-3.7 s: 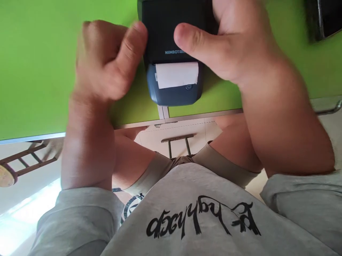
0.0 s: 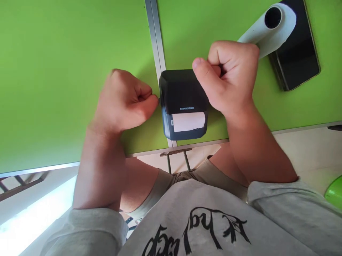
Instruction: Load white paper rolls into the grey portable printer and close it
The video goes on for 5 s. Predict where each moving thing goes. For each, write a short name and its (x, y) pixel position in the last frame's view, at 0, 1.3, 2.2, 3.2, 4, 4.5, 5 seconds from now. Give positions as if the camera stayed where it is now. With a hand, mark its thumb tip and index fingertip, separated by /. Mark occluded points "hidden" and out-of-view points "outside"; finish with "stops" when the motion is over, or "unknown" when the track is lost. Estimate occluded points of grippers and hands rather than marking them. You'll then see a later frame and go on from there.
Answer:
grey portable printer: (184, 104) (184, 104) (184, 104) (185, 103) (184, 102) (185, 102) (184, 91)
left hand: (146, 101)/(127, 110) (149, 98)/(130, 101) (145, 100)/(128, 104) (193, 146)/(165, 87) (192, 145)/(162, 95) stops
right hand: (194, 60)/(222, 81) (193, 58)/(220, 76) (190, 58)/(218, 75) (198, 55)/(211, 69) (199, 75)/(205, 69) (193, 114)/(185, 68) (216, 33)/(245, 57)

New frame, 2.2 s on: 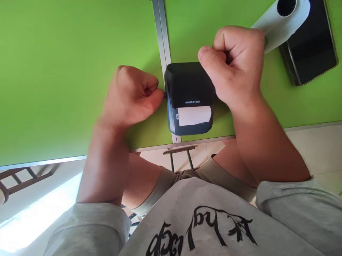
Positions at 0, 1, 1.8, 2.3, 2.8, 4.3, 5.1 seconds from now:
grey portable printer: (190, 98) (191, 97) (189, 96) (190, 96) (189, 85) stops
white paper roll with narrow core: hidden hidden hidden hidden (191, 95) (261, 20) (240, 47)
left hand: (151, 95)/(134, 98) (198, 141)/(170, 81) (197, 140)/(167, 90) (198, 139)/(169, 91) (196, 137)/(167, 91) (197, 139)/(170, 89) (197, 142)/(170, 90)
right hand: (197, 51)/(225, 67) (204, 48)/(218, 61) (206, 65)/(212, 61) (198, 108)/(191, 61) (226, 19)/(256, 45) outside (228, 59)/(240, 25)

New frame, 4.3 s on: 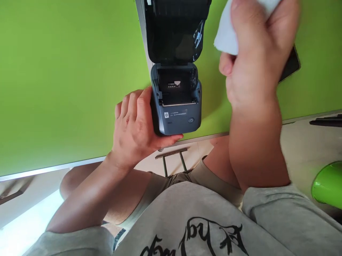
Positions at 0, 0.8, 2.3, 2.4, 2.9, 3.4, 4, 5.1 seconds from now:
grey portable printer: (176, 85) (176, 83) (177, 84) (176, 83) (172, 96) (173, 93) (174, 94) (175, 87)
white paper roll with narrow core: (235, 25) (221, 51) (225, 54) stops
white paper roll with wide black core: (253, 33) (253, 33) hidden hidden (178, 72) (176, 68) (177, 77) (176, 85)
right hand: outside (211, 62)/(219, 31) unknown

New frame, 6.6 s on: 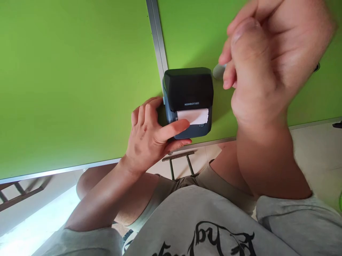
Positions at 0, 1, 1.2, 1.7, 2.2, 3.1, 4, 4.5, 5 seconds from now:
left hand: (188, 144)/(186, 119) (195, 145)/(181, 100) (194, 144)/(177, 102) (195, 144)/(176, 99) (194, 146)/(170, 91) (192, 143)/(171, 90) (195, 142)/(173, 93) (193, 139)/(171, 92) (194, 139)/(169, 89)
right hand: (239, 22)/(228, 53) (188, 95)/(219, 112) (188, 96)/(225, 111) (190, 94)/(233, 105) (187, 67)/(205, 104) (204, 87)/(204, 102) (210, 87)/(203, 82) (227, 79)/(203, 73) (222, 80)/(203, 79)

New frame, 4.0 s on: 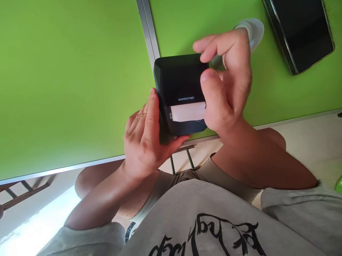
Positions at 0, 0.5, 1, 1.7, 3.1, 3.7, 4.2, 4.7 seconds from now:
grey portable printer: (182, 95) (182, 96) (182, 98) (183, 98) (182, 85) (181, 86) (183, 81) (182, 82)
white paper roll with wide black core: hidden hidden hidden hidden (184, 94) (186, 96) hidden outside
right hand: (205, 78)/(197, 71) (225, 67)/(198, 61) (219, 68)/(198, 68) (208, 77)/(197, 69) (190, 79)/(183, 69) (185, 93)/(177, 73) (234, 20)/outside outside

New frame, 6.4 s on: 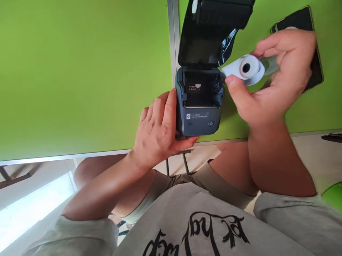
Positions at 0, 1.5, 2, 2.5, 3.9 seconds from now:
grey portable printer: (199, 89) (198, 96) (198, 96) (199, 96) (200, 90)
white paper roll with narrow core: (242, 70) (220, 75) (211, 79) (202, 88) (203, 103)
left hand: (202, 138)/(175, 90) (203, 139)/(176, 91) (203, 138)/(176, 90) (202, 139)/(176, 90) (195, 135)/(201, 112)
right hand: (229, 81)/(251, 50) (212, 86)/(221, 69) (207, 89)/(224, 77) (208, 91)/(213, 90) (262, 51)/(245, 69)

